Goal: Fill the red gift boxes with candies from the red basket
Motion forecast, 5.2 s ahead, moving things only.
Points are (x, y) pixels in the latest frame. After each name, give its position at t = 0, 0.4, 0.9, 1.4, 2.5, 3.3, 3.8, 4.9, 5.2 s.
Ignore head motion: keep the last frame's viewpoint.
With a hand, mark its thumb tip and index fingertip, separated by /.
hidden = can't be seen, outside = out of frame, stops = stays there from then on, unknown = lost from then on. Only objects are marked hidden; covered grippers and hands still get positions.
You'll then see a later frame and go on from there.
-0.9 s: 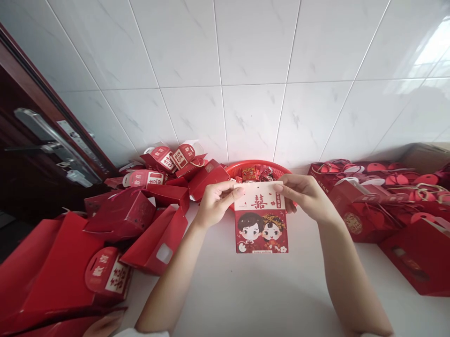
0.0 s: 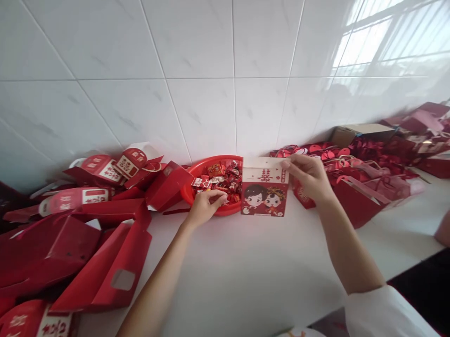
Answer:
gift box with cartoon wedding couple: (264, 187) (346, 209) (340, 212) (336, 211) stops
plain red gift box with window: (109, 269) (109, 269) (109, 269) (109, 269) (203, 228) (220, 238) (223, 252) (219, 251) (219, 251)
left hand: (230, 197)/(228, 199) (229, 198)/(229, 199) (228, 199)/(230, 201) (226, 200)/(228, 201) (191, 224)/(191, 197) (215, 208)/(215, 210) (221, 209)/(222, 218) (215, 197)/(215, 195) (211, 201)/(219, 196)
right hand: (283, 163)/(289, 174) (373, 195)/(376, 204) (356, 205)/(356, 208) (322, 207)/(326, 201) (252, 224)/(248, 213) (229, 220)/(238, 229) (230, 184)/(234, 189) (231, 173)/(232, 176) (244, 166)/(244, 167)

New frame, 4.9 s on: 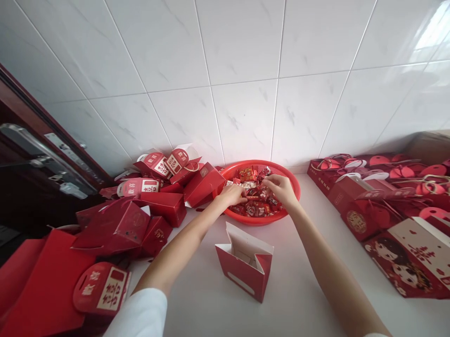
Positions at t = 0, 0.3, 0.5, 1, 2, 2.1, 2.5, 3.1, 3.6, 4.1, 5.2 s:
red and gold snack packet: (247, 174) (247, 174) (247, 174) (249, 173) (282, 171) (283, 172) (283, 172) (284, 172) (284, 172) (284, 172) (279, 188)
small orange-red wrapped candy: hidden hidden hidden hidden hidden hidden (249, 176) (248, 173) (263, 184) (264, 185) (222, 217)
left hand: (244, 202)/(244, 199) (240, 205)/(248, 201) (243, 200)/(251, 197) (252, 175)/(251, 169) (245, 183)/(251, 181) (246, 186)/(253, 180) (248, 185)/(252, 179) (249, 178)/(247, 179) (262, 189)/(262, 189) (268, 192)/(264, 190) (239, 198)/(238, 209)
right hand: (264, 180)/(265, 183) (279, 174)/(280, 175) (279, 174)/(279, 175) (277, 174)/(280, 174) (279, 169)/(281, 172) (279, 169)/(281, 172) (280, 170)/(281, 171) (281, 169)/(282, 171) (281, 169)/(283, 171) (282, 170)/(282, 171) (277, 183)/(273, 174)

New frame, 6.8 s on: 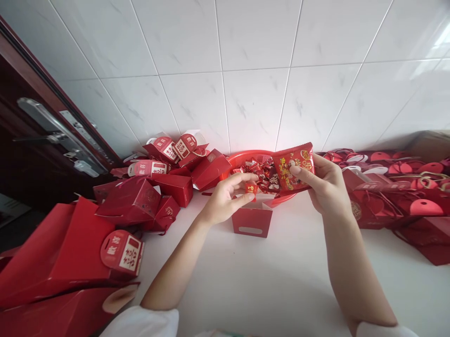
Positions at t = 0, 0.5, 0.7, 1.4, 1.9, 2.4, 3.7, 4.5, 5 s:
red and gold snack packet: (295, 168) (291, 169) (283, 172) (267, 179) (255, 196) (255, 204) hidden hidden hidden
left hand: (256, 195)/(259, 181) (246, 199)/(250, 199) (245, 203)/(249, 200) (247, 208)/(250, 194) (247, 211)/(253, 193) (250, 213)/(256, 189) (244, 186)/(245, 183) (243, 184)/(241, 168) (245, 186)/(244, 174)
right hand: (291, 166)/(288, 159) (288, 167)/(286, 161) (282, 171)/(277, 165) (263, 180)/(261, 178) (258, 199)/(243, 186) (257, 205)/(240, 204) (265, 183)/(261, 170) (267, 179)/(267, 182) (268, 179)/(267, 176)

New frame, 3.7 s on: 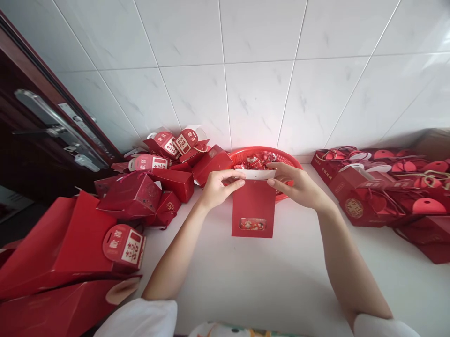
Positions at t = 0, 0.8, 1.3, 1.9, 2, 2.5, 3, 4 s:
plain red gift box with window: (254, 205) (258, 206) (259, 210) (260, 212) (261, 212) (260, 208) (259, 205) (275, 205)
left hand: (245, 182)/(246, 180) (244, 180)/(242, 164) (247, 182)/(246, 170) (246, 180)/(246, 177) (246, 181)/(245, 179) (244, 184)/(245, 181) (247, 176)/(247, 177) (256, 181)/(256, 175)
right hand: (267, 180)/(263, 166) (270, 176)/(270, 178) (271, 176)/(269, 172) (275, 167)/(267, 174) (271, 167)/(266, 175) (266, 174)/(266, 179) (267, 172)/(266, 177) (289, 178)/(288, 183)

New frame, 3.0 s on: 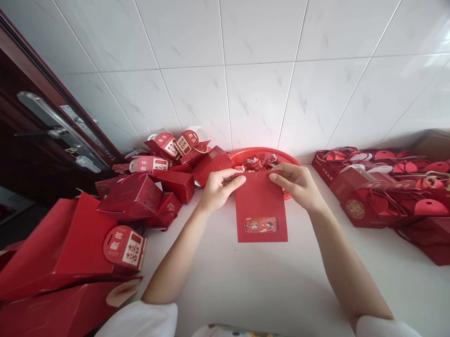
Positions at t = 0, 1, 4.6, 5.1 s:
plain red gift box with window: (260, 207) (276, 206) hidden hidden
glossy red gift box with window: (211, 163) (211, 163) (264, 214) (252, 246)
left hand: (248, 178)/(248, 178) (256, 182)/(257, 176) (239, 193)/(247, 198) (248, 207)/(258, 218)
right hand: (268, 173)/(267, 178) (290, 179)/(289, 184) unknown

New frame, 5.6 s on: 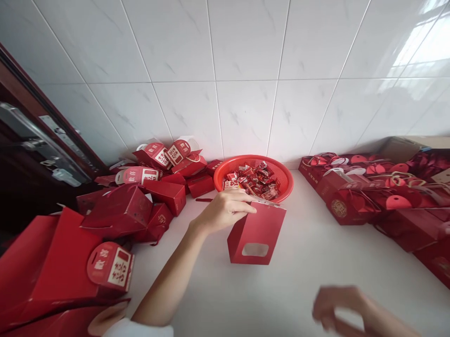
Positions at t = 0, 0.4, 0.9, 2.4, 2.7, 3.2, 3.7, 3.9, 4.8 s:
glossy red gift box with window: (256, 231) (251, 238) (262, 219) (248, 233) stops
left hand: (250, 207)/(255, 216) (250, 210)/(253, 221) (242, 208)/(251, 215) (237, 199)/(244, 186) (236, 187)/(242, 185) (235, 177)/(243, 170) (242, 205)/(247, 191) (241, 206)/(245, 196) (252, 208)/(254, 207)
right hand: (316, 289)/(311, 300) (272, 200)/(271, 206) (266, 192)/(272, 206) (261, 173)/(262, 177) (261, 175)/(262, 178) (261, 174)/(262, 178) (261, 175)/(262, 178) (262, 175)/(261, 178) (264, 201)/(261, 198)

